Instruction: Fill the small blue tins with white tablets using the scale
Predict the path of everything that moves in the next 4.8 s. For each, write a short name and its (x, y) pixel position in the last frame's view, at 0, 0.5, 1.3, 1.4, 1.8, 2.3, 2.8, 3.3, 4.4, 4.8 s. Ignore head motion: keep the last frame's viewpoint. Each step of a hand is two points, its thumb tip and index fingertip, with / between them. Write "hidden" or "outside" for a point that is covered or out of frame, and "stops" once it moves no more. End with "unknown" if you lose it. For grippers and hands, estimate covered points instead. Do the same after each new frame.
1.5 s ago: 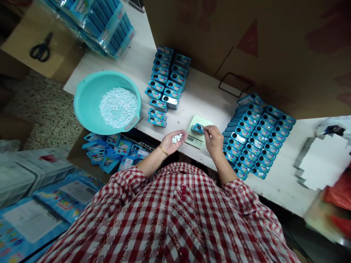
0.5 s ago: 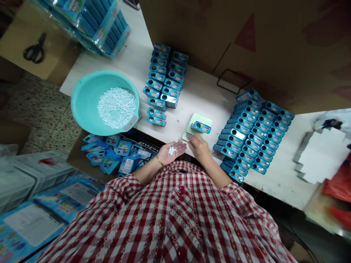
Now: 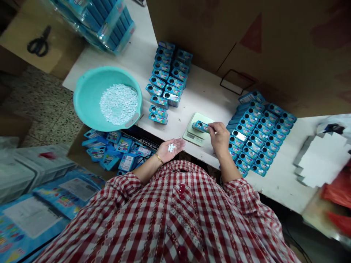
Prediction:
small blue tin: (201, 127) (201, 127) (201, 127) (202, 128) (205, 108) (198, 67) stops
small blue tin: (248, 97) (248, 97) (248, 97) (248, 97) (248, 97) (248, 97) (250, 94) (202, 122) (205, 123) (205, 123)
handful of white tablets: (172, 148) (170, 147) (155, 142) (154, 142) (156, 142) (158, 138) (169, 133) (169, 137) (174, 149) (180, 136)
left hand: (175, 140)/(182, 139) (173, 140)/(176, 141) (155, 134)/(156, 138) (155, 134)/(156, 137) (156, 134)/(157, 137) (159, 132)/(159, 134) (169, 127)/(171, 130) (171, 129)/(172, 131) (179, 141)/(186, 140) (184, 129)/(191, 129)
right hand: (208, 126)/(206, 126) (213, 129)/(211, 129) (205, 133)/(213, 121) (204, 133)/(211, 121) (208, 112)/(209, 105) (214, 75)/(212, 68) (251, 93)/(256, 91) (203, 128)/(202, 118) (176, 151)/(173, 149) (203, 123)/(200, 122)

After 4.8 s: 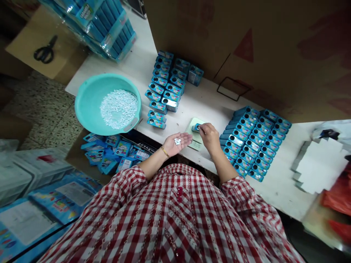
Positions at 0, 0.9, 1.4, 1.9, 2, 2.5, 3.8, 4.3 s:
handful of white tablets: (178, 141) (169, 151) (172, 148) (176, 146) hidden hidden hidden hidden
left hand: (181, 133)/(188, 133) (173, 145)/(178, 144) (175, 142)/(181, 143) (177, 140)/(185, 140) (174, 138)/(185, 139) (174, 140)/(184, 145) (125, 104)/(124, 106) (121, 107)/(123, 109)
right hand: (200, 128)/(197, 127) (173, 156)/(170, 155) (197, 130)/(194, 129) (191, 138)/(187, 134) (177, 152)/(172, 146) (184, 148)/(180, 147) (212, 153)/(209, 151) (190, 153)/(186, 151)

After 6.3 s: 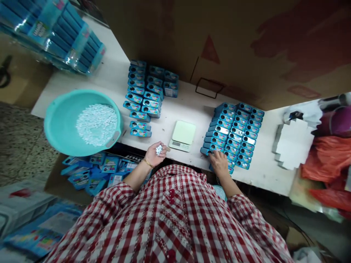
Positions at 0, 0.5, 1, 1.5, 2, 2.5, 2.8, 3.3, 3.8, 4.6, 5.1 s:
small blue tin: (208, 152) (184, 138) (179, 136) stops
handful of white tablets: (159, 150) (153, 156) (157, 159) (160, 166) (164, 157) (162, 156) (160, 160) (164, 153) (162, 157) (163, 159) (163, 152)
left hand: (161, 143)/(161, 145) (156, 148)/(155, 152) (159, 152)/(159, 154) (164, 159)/(166, 157) (167, 152)/(171, 150) (164, 150)/(169, 148) (162, 151)/(169, 149) (166, 146)/(170, 145) (163, 149)/(168, 148) (166, 151)/(169, 151) (164, 145)/(170, 143)
right hand: (211, 157)/(208, 154) (191, 141)/(187, 142) (176, 154)/(170, 150) (166, 168)/(163, 166) (176, 152)/(173, 150) (181, 138)/(177, 136) (165, 162)/(160, 160) (174, 150)/(170, 148) (173, 150)/(169, 146) (172, 154)/(169, 153) (182, 135)/(180, 136)

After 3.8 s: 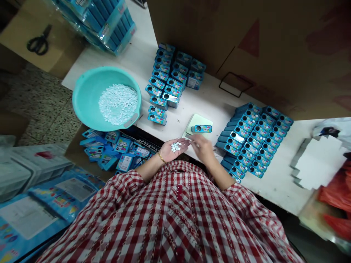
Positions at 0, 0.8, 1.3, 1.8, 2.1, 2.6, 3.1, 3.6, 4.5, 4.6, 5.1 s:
small blue tin: (202, 129) (202, 129) (202, 129) (202, 129) (202, 129) (197, 106) (192, 87) stops
small blue tin: (230, 148) (230, 148) (230, 148) (230, 148) (230, 148) (230, 148) (230, 148) (213, 141) (200, 129) stops
handful of white tablets: (176, 147) (177, 149) (177, 142) (172, 148) (177, 151) (169, 147) (168, 147) (175, 148) (171, 153) (171, 153) (177, 143)
left hand: (178, 140)/(184, 139) (181, 142)/(184, 142) (180, 136)/(186, 135) (175, 143)/(179, 140) (180, 146)/(185, 145) (172, 141)/(174, 140) (172, 143)/(174, 141) (179, 143)/(182, 142) (175, 145)/(183, 143) (175, 145)/(183, 144) (180, 136)/(188, 135)
right hand: (189, 141)/(185, 137) (188, 146)/(184, 144) (201, 129)/(198, 129) (209, 135)/(208, 134) (193, 148)/(191, 147) (202, 109)/(200, 102) (233, 126)/(231, 122) (217, 146)/(212, 142) (177, 154)/(172, 150) (176, 155)/(172, 150) (198, 132)/(195, 130)

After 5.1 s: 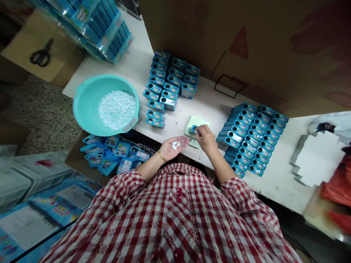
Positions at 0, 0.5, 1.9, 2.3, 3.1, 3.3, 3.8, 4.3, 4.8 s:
small blue tin: (195, 131) (195, 131) (195, 131) (195, 131) (195, 131) (195, 131) (198, 130) (188, 98) (185, 95)
handful of white tablets: (175, 145) (173, 152) (181, 139) (165, 141) hidden hidden hidden hidden hidden
left hand: (179, 138)/(186, 136) (175, 143)/(183, 142) (181, 133)/(186, 131) (166, 138)/(168, 134) (185, 142)/(187, 135) (184, 141)/(186, 134) (169, 137)/(169, 136) (159, 139)/(159, 137) (169, 136)/(169, 135)
right hand: (196, 133)/(193, 131) (176, 153)/(173, 146) (196, 131)/(193, 130) (221, 131)/(217, 129) (185, 142)/(181, 141) (194, 134)/(191, 133) (202, 137)/(205, 126) (190, 103)/(191, 96) (228, 145)/(228, 141)

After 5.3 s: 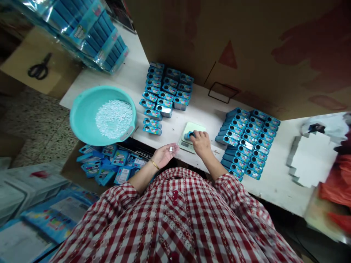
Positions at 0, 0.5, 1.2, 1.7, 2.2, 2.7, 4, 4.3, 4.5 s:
handful of white tablets: hidden hidden hidden (130, 115) (107, 121) (105, 126) (159, 147) (162, 147) (165, 144)
left hand: (172, 146)/(175, 144) (167, 149)/(172, 150) (131, 128)/(118, 123) (135, 114)/(133, 112) (99, 115)/(102, 114) (101, 118)/(101, 121) (160, 140)/(162, 142) (162, 141)/(165, 141) (165, 136)/(169, 139)
right hand: (194, 140)/(191, 139) (173, 157)/(168, 157) (203, 146)/(201, 143) (203, 156)/(199, 151) (193, 155)/(189, 153) (183, 156)/(180, 154) (195, 154)/(192, 154) (201, 142)/(205, 132) (195, 138)/(196, 132)

